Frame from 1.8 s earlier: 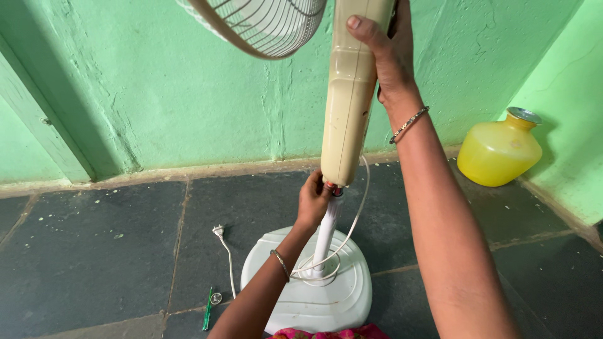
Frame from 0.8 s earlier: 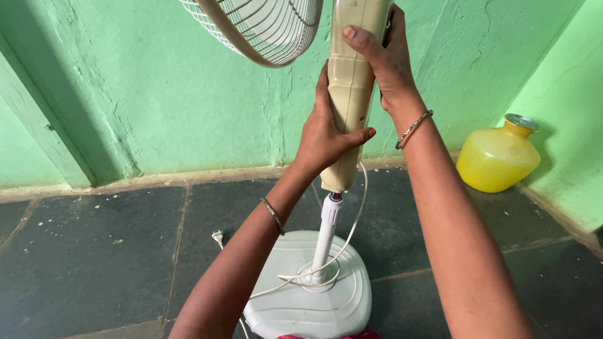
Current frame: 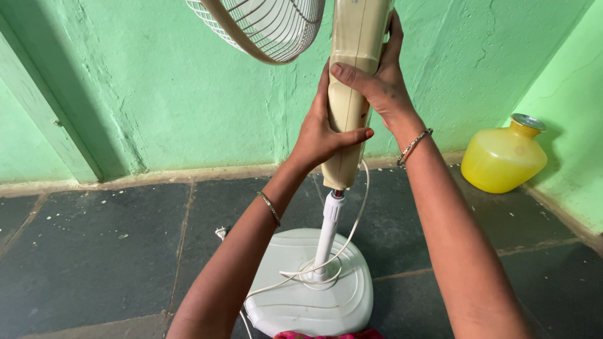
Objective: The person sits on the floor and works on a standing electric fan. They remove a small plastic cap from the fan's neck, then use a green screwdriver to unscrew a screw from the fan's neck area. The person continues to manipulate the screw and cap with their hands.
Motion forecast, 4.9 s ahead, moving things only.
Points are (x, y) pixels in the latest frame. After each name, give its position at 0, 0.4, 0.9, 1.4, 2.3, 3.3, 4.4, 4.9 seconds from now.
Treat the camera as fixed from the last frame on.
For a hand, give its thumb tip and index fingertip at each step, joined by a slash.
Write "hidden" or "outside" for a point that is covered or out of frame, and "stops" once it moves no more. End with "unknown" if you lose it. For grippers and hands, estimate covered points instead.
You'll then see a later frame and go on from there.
beige and white pedestal fan: (348, 113) (344, 119) (341, 118) (345, 109) (349, 120) (348, 126) (350, 134) (350, 137)
left hand: (372, 135)/(327, 58) (365, 139)/(328, 64) (357, 137)/(324, 63) (363, 128)/(330, 53) (365, 139)/(340, 62) (372, 145)/(330, 77) (367, 160)/(325, 93) (354, 171)/(327, 102)
right hand: (338, 70)/(393, 12) (335, 85)/(388, 23) (333, 88)/(392, 24) (339, 77)/(398, 13) (346, 90)/(411, 35) (336, 96)/(400, 32) (368, 140)/(379, 107) (370, 167)/(380, 136)

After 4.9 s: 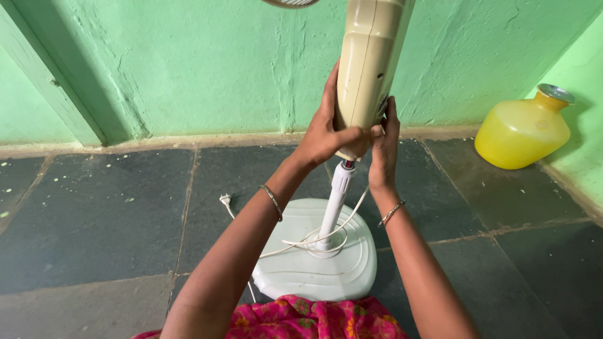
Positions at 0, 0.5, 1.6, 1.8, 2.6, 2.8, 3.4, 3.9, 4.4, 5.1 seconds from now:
beige and white pedestal fan: (361, 96) (359, 98) (364, 85) (363, 83) (360, 82) (361, 82) (362, 80) (354, 105) stops
small beige plastic cap with metal screw: hidden hidden hidden hidden hidden hidden hidden hidden (202, 279) (223, 276)
left hand: (363, 133)/(338, 57) (373, 117)/(336, 63) (368, 103)/(340, 51) (371, 103)/(341, 48) (372, 101)/(335, 44) (371, 103)/(335, 44) (344, 111)/(309, 55) (304, 140)/(268, 86) (248, 206)/(216, 161) (226, 259)/(216, 233)
right hand: (380, 129)/(393, 97) (330, 168)/(374, 137) (331, 121)/(394, 87) (332, 120)/(394, 86) (331, 127)/(392, 92) (333, 128)/(394, 94) (323, 133)/(385, 91) (297, 153)/(355, 111) (271, 206)/(293, 166) (254, 247)/(259, 212)

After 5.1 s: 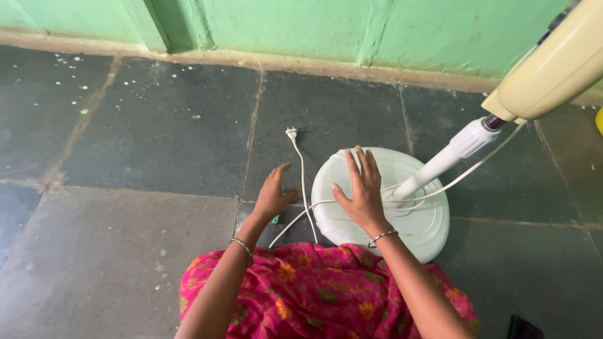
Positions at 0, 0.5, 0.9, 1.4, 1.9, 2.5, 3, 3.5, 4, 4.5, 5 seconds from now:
small beige plastic cap with metal screw: (292, 206) (289, 202) (304, 190) (374, 183) (442, 188) (467, 190) (482, 188) (488, 187) (492, 186) (494, 187) (481, 185)
left hand: (296, 191)/(289, 162) (285, 205)/(292, 197) (309, 194)/(304, 185) (372, 195)/(368, 175) (429, 202)/(425, 177) (454, 202)/(445, 185) (463, 205)/(456, 156) (469, 203)/(456, 156) (475, 200)/(467, 172) (463, 183)/(479, 174) (468, 185)/(466, 169)
right hand: (334, 187)/(349, 151) (335, 195)/(347, 163) (336, 192)/(341, 167) (382, 188)/(375, 172) (441, 197)/(441, 173) (466, 203)/(471, 178) (473, 200)/(481, 175) (479, 199)/(489, 174) (485, 199)/(494, 174) (486, 196)/(492, 173) (470, 197)/(485, 177)

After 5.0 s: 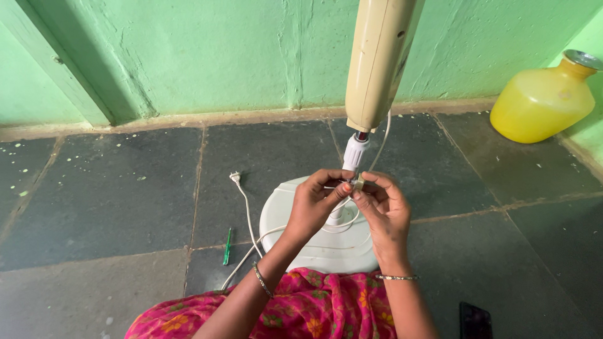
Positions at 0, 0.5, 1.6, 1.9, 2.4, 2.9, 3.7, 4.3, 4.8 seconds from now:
beige and white pedestal fan: (374, 69) (374, 69) (372, 69) (366, 79) (365, 86) (357, 83) (347, 73) (339, 66) (343, 78)
small beige plastic cap with metal screw: (356, 183) (340, 178) hidden hidden hidden hidden hidden hidden hidden
left hand: (351, 185)/(351, 173) (330, 180)/(334, 174) (378, 120)/(341, 68) (375, 122)/(337, 82) (367, 123)/(338, 91) (369, 116)/(327, 98) (352, 111)/(316, 78) (341, 103)/(310, 65) (342, 112)/(316, 76)
right hand: (357, 195)/(363, 177) (358, 167)/(381, 141) (339, 152)/(353, 141) (331, 158)/(347, 150) (326, 169)/(344, 155) (318, 185)/(323, 182) (319, 166)/(330, 163) (312, 160)/(329, 151) (310, 170)/(333, 164)

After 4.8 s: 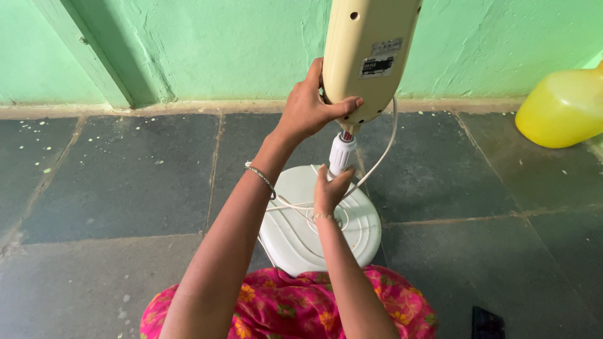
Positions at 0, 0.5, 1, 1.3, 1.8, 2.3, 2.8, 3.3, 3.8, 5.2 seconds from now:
beige and white pedestal fan: (363, 64) (358, 67) (355, 69) (359, 67) (360, 55) (357, 58) (359, 68) (359, 71) (357, 70) (352, 134)
left hand: (359, 104)/(335, 66) (357, 106)/(330, 66) (354, 108)/(330, 71) (354, 106)/(332, 65) (351, 94)/(338, 55) (350, 94)/(331, 54) (352, 106)/(335, 66) (352, 114)/(334, 73) (350, 114)/(331, 77) (330, 240)/(331, 222)
right hand: (323, 164)/(347, 159) (344, 169)/(396, 152) (317, 174)/(323, 173) (320, 167)/(329, 167) (321, 157)/(329, 158) (321, 155)/(328, 154) (321, 164)/(332, 163) (319, 175)/(320, 163) (317, 175)/(321, 171) (333, 252)/(334, 227)

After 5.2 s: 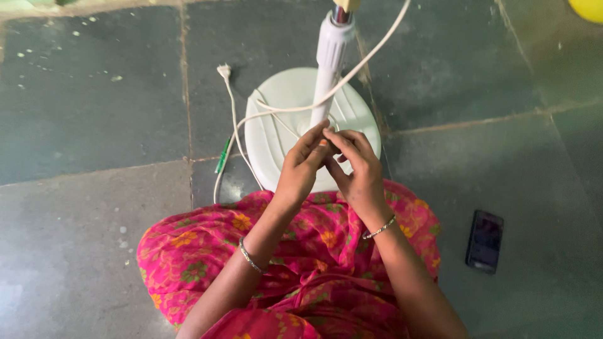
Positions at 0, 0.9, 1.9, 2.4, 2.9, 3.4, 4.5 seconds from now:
small beige plastic cap with metal screw: hidden (359, 149) (366, 146) (345, 154) stops
left hand: (323, 144)/(325, 123) (351, 131)/(347, 151) (349, 149)/(352, 131) (333, 140)/(334, 155) (337, 160)/(336, 138) (332, 148)/(331, 135) (337, 135)/(335, 135)
right hand: (328, 158)/(327, 130) (358, 159)/(360, 136) (366, 161)/(370, 132) (345, 172)/(346, 146) (349, 166)/(353, 139) (348, 166)/(352, 138) (345, 167)/(348, 143)

